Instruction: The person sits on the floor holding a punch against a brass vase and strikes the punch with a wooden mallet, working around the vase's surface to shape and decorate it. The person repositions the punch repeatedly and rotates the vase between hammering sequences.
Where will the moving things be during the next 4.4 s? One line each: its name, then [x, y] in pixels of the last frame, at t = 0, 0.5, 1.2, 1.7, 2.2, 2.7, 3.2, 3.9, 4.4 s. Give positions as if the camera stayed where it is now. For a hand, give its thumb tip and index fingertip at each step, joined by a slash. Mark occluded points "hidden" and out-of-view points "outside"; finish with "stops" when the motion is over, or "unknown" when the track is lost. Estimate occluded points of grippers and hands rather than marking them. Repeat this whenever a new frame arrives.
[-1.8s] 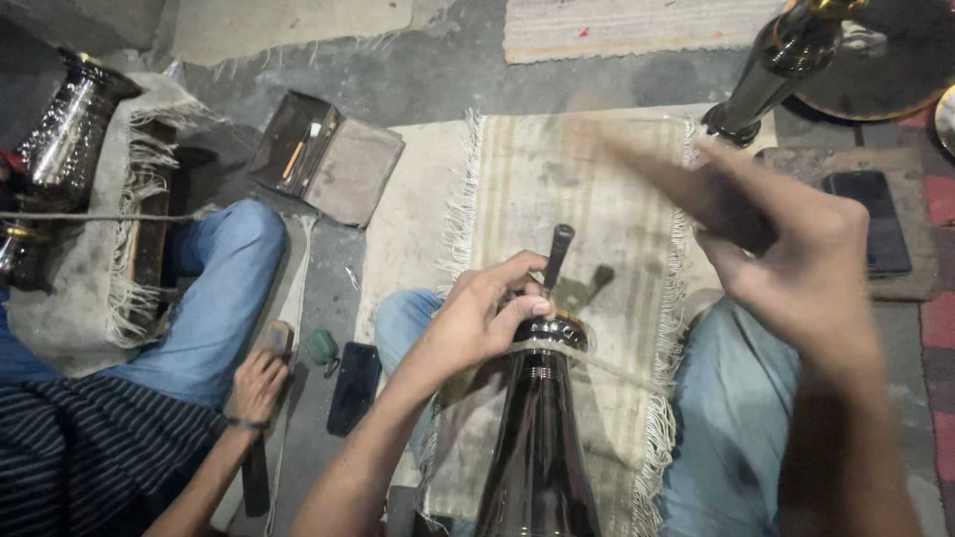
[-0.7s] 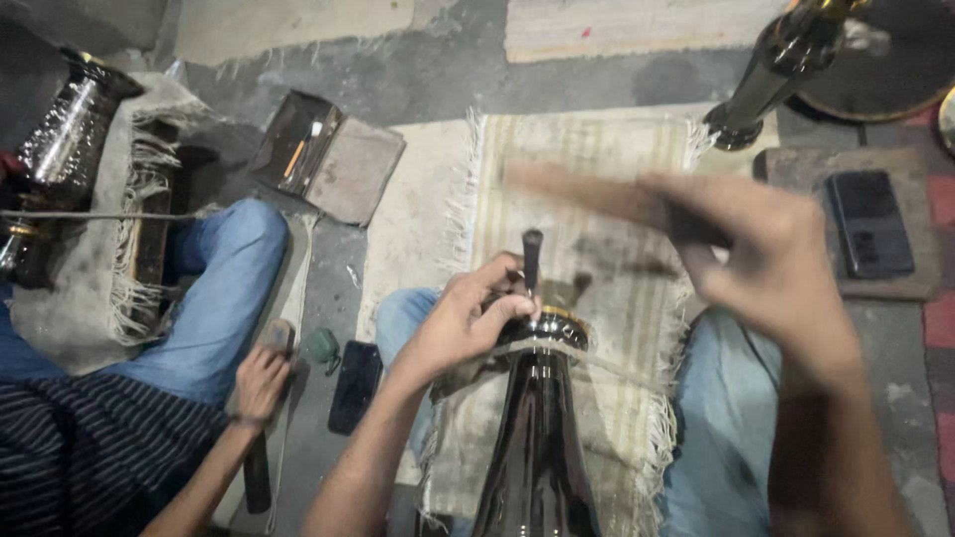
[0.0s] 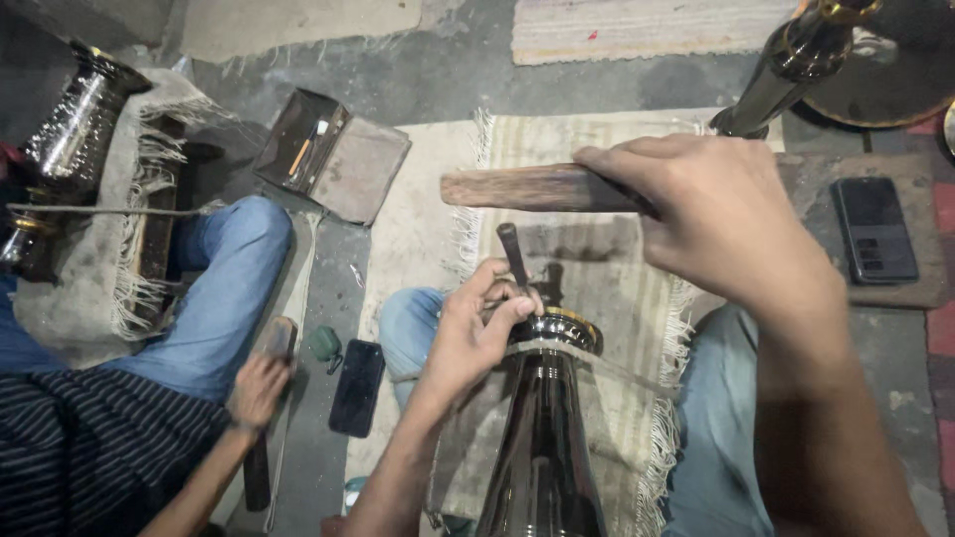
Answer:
dark metal punch: [516, 261] [543, 267] [534, 268] [503, 267] [441, 295] [416, 357] [545, 263] [631, 281] [637, 297]
wooden mallet stick: [560, 188] [634, 210] [671, 135] [546, 201] [531, 260] [646, 448] [802, 330] [787, 275] [802, 317]
left hand: [529, 303]/[526, 279] [529, 306]/[538, 290] [299, 336]/[308, 327] [293, 351]/[306, 339] [290, 341]/[302, 335] [300, 360]/[305, 346] [551, 306]/[549, 283] [603, 316]/[622, 279] [592, 320]/[623, 291]
right hand: [614, 210]/[588, 153] [708, 228]/[673, 179] [680, 212]/[706, 108] [621, 205]/[573, 170] [581, 271]/[544, 245] [611, 510]/[606, 427] [699, 361]/[720, 326] [768, 337]/[816, 278] [751, 342]/[800, 302]

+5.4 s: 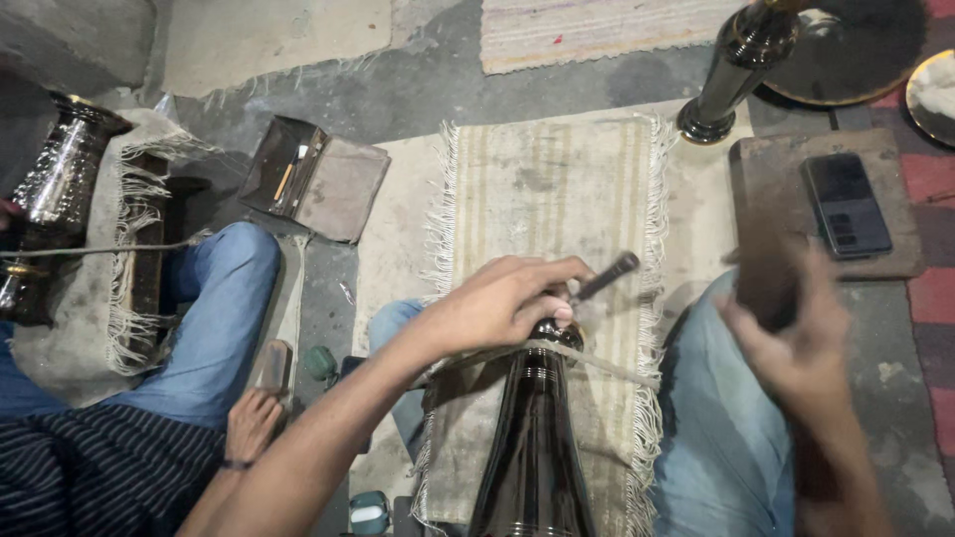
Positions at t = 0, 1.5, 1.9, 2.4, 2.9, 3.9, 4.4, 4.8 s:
dark metal punch: [603, 279] [583, 267] [576, 276] [528, 260] [557, 264] [531, 266] [515, 263] [530, 267]
wooden mallet stick: [767, 254] [705, 251] [731, 198] [596, 204] [606, 139] [595, 152] [573, 181] [591, 210]
left hand: [570, 313]/[590, 281] [555, 302]/[579, 267] [549, 308]/[576, 280] [531, 301]/[527, 273] [539, 307]/[550, 280] [527, 308]/[531, 290] [528, 304]/[526, 276] [529, 307]/[534, 284]
right hand: [726, 296]/[770, 239] [751, 289]/[738, 221] [710, 245]/[765, 168] [619, 233]/[600, 181] [669, 202]/[643, 125] [645, 210]/[623, 126] [587, 220]/[579, 152] [675, 219]/[598, 173]

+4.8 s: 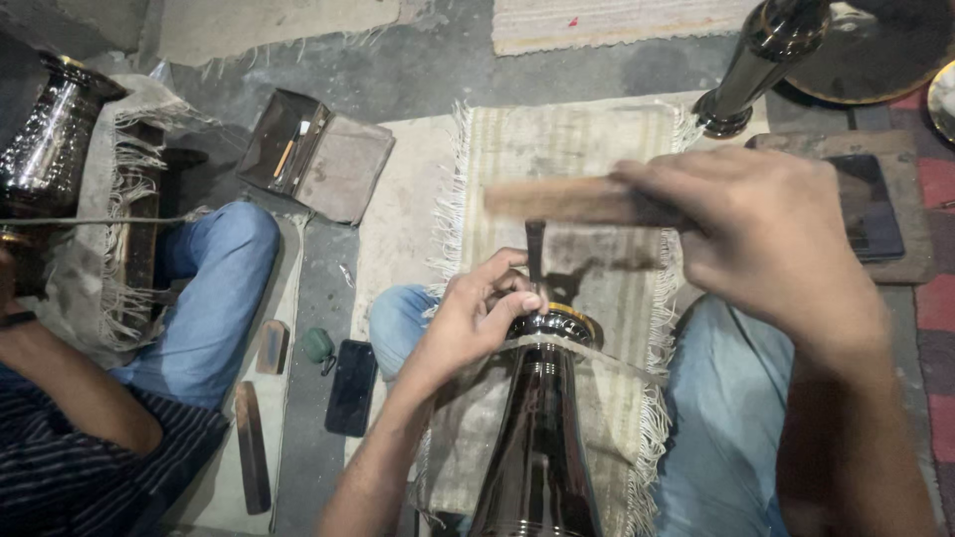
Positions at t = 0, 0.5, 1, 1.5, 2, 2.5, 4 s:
dark metal punch: [536, 257] [537, 254] [542, 264] [505, 259] [490, 259] [507, 255] [515, 254]
wooden mallet stick: [604, 201] [637, 209] [639, 176] [576, 161] [545, 183] [576, 148] [625, 198]
left hand: [532, 297]/[539, 274] [532, 298]/[543, 277] [530, 300]/[547, 280] [522, 298]/[520, 278] [521, 296]/[513, 273] [524, 300]/[522, 278] [524, 299]/[528, 270]
right hand: [690, 215]/[614, 164] [704, 240]/[660, 179] [705, 209]/[684, 139] [612, 185]/[575, 143] [632, 182]/[559, 142] [656, 173]/[607, 110] [715, 225]/[650, 159]

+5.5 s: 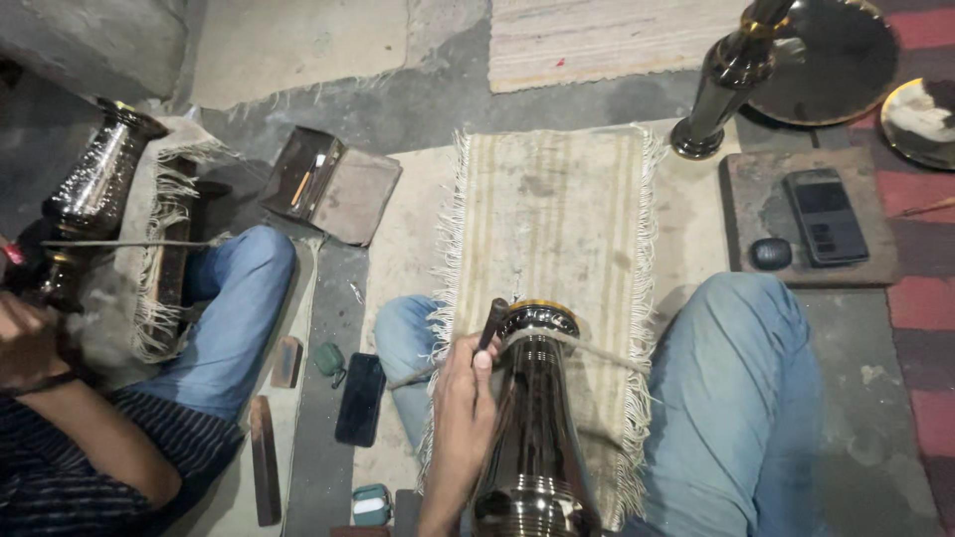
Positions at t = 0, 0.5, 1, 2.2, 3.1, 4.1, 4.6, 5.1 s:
dark metal punch: [488, 331] [458, 312] [476, 241] [361, 377] [497, 354] [437, 358] [431, 406] [499, 347]
wooden mallet stick: hidden hidden [575, 519] [536, 485] [563, 515] [550, 471] outside [797, 423]
dark brass vase with gold rim: [534, 447] [528, 427] [541, 359] [524, 330] [570, 321] [553, 314] [559, 332] [548, 331]
rope strap: [567, 339] [567, 339] [566, 303] [534, 402] [559, 403] stops
left hand: [476, 354]/[485, 350] [467, 335]/[481, 334] [477, 282]/[491, 282] [380, 385]/[382, 376] [479, 378]/[481, 364] [443, 373]/[439, 372] [433, 419]/[425, 400] [513, 374]/[508, 347]
right hand: [583, 511]/[588, 462] [563, 510]/[562, 463] [526, 532]/[503, 473] [565, 503]/[557, 447] outside/[564, 451] [549, 516]/[532, 431] outside/[550, 480] [734, 425]/[759, 393]

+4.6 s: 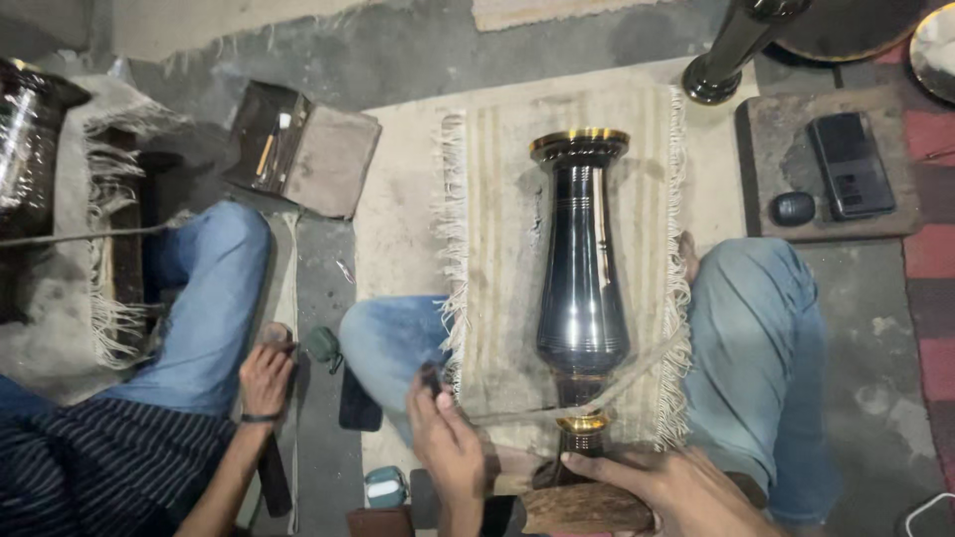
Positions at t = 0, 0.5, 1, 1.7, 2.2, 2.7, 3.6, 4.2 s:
dark metal punch: [434, 383] [510, 327] [578, 302] [562, 293] [576, 299] [642, 314] [572, 294] [633, 313]
wooden mallet stick: [597, 509] [803, 377] [756, 285] [711, 160] [666, 233] [754, 283] [659, 227] [778, 337]
left hand: [438, 397]/[428, 377] [527, 354]/[520, 326] [566, 343]/[576, 286] [565, 331]/[558, 280] [568, 339]/[570, 285] [613, 348]/[625, 308] [563, 339]/[562, 302] [597, 354]/[613, 310]
right hand: [613, 534]/[563, 449] [741, 381]/[765, 348] [711, 348]/[727, 313] [742, 247]/[722, 159] [738, 273]/[712, 183] [802, 331]/[799, 259] [761, 271]/[711, 198] [714, 365]/[729, 337]

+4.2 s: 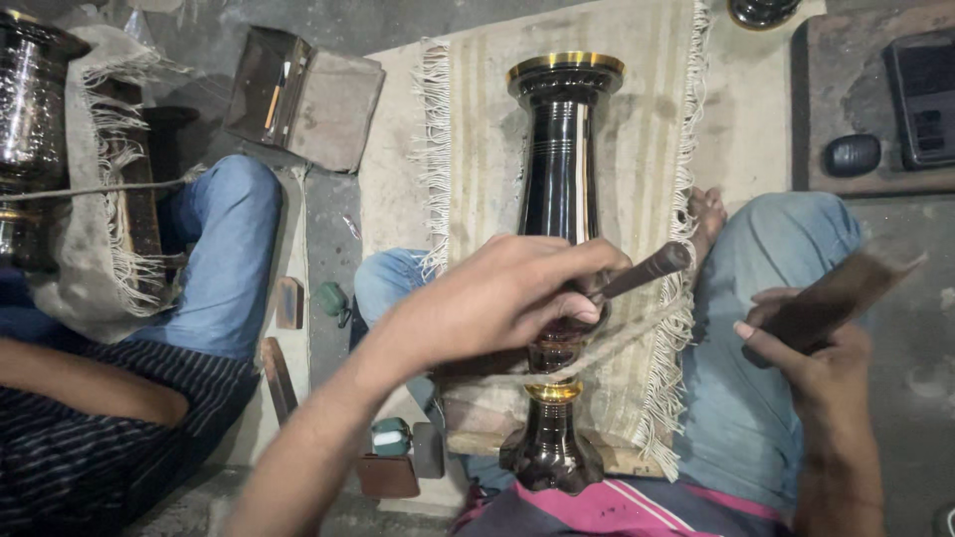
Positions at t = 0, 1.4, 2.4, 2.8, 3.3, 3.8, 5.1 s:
dark metal punch: [639, 276] [623, 277] [529, 297] [517, 313] [594, 256] [623, 276] [656, 340]
wooden mallet stick: [824, 306] [826, 218] [536, 166] [579, 240] [785, 172] [825, 226] [820, 365]
left hand: [595, 320]/[615, 272] [586, 315]/[605, 273] [545, 317]/[539, 300] [546, 318]/[529, 295] [567, 304]/[579, 250] [594, 313]/[610, 271] [588, 332]/[649, 309]
right hand: [745, 335]/[766, 304] [775, 250]/[777, 211] [699, 227]/[614, 132] [770, 266]/[679, 135] [815, 255]/[798, 156] [778, 248]/[799, 241] [796, 330]/[827, 325]

